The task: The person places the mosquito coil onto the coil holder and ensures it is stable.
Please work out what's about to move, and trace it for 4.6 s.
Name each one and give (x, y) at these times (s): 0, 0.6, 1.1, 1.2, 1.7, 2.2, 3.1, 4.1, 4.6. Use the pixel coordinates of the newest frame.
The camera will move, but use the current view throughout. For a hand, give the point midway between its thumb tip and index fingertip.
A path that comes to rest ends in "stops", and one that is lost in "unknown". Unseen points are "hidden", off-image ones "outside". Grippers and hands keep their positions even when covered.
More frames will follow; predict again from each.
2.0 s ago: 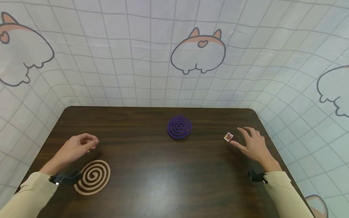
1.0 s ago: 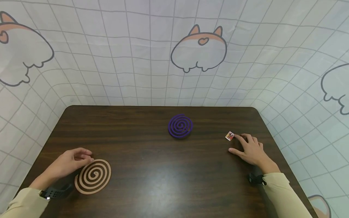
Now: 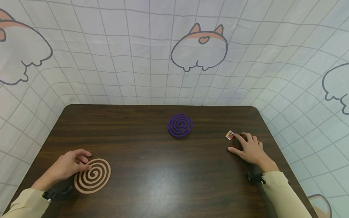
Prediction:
tan spiral mosquito coil: (93, 176) (93, 176) (93, 176) (93, 176) (93, 175) (92, 177) (94, 177) (97, 176) (102, 173)
small square red-and-white coil holder: (230, 135) (230, 135) (231, 136) (231, 136) (231, 137) (232, 138) (231, 139) (233, 141) (234, 141)
left hand: (95, 160) (94, 159) (93, 159) (94, 158) (94, 158) (95, 161) (99, 161) (103, 160) (107, 158)

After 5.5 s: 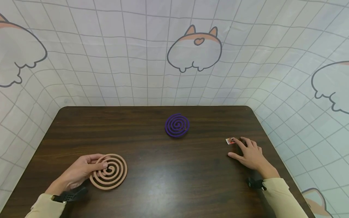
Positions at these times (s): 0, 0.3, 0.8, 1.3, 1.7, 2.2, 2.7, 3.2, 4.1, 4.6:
tan spiral mosquito coil: (109, 171) (112, 170) (119, 167) (126, 164) (131, 165) (137, 165) (144, 161) (149, 158) (155, 156) (158, 156)
small square red-and-white coil holder: (230, 141) (230, 141) (229, 142) (227, 143) (226, 144) (223, 144) (219, 145) (215, 145) (210, 147) (208, 147)
left hand: (110, 158) (113, 159) (119, 156) (126, 154) (131, 156) (137, 156) (144, 152) (147, 149) (153, 147) (157, 147)
right hand: (229, 144) (228, 145) (227, 146) (226, 146) (224, 147) (221, 147) (217, 148) (214, 149) (209, 151) (207, 151)

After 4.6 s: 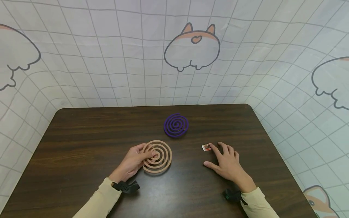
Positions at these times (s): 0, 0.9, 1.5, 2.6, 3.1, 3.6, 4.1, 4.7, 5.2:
tan spiral mosquito coil: (156, 157) (166, 158) (168, 159) (172, 157) (174, 155) (177, 154) (179, 153) (181, 153) (183, 152)
small square red-and-white coil holder: (207, 147) (204, 147) (203, 147) (200, 148) (200, 148) (199, 149) (198, 149) (196, 150) (193, 151)
left hand: (155, 148) (165, 149) (168, 150) (173, 148) (176, 146) (179, 144) (180, 143) (182, 143) (183, 142)
right hand: (206, 151) (203, 152) (202, 152) (200, 152) (199, 152) (199, 153) (196, 154) (194, 155) (192, 156)

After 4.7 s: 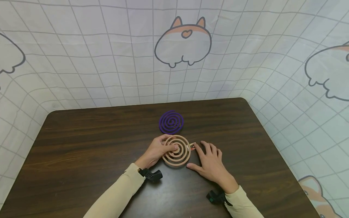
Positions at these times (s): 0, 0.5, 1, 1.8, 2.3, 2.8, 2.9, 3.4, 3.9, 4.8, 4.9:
tan spiral mosquito coil: (176, 150) (179, 150) (181, 149) (183, 148) stops
left hand: (177, 141) (178, 140) (181, 140) stops

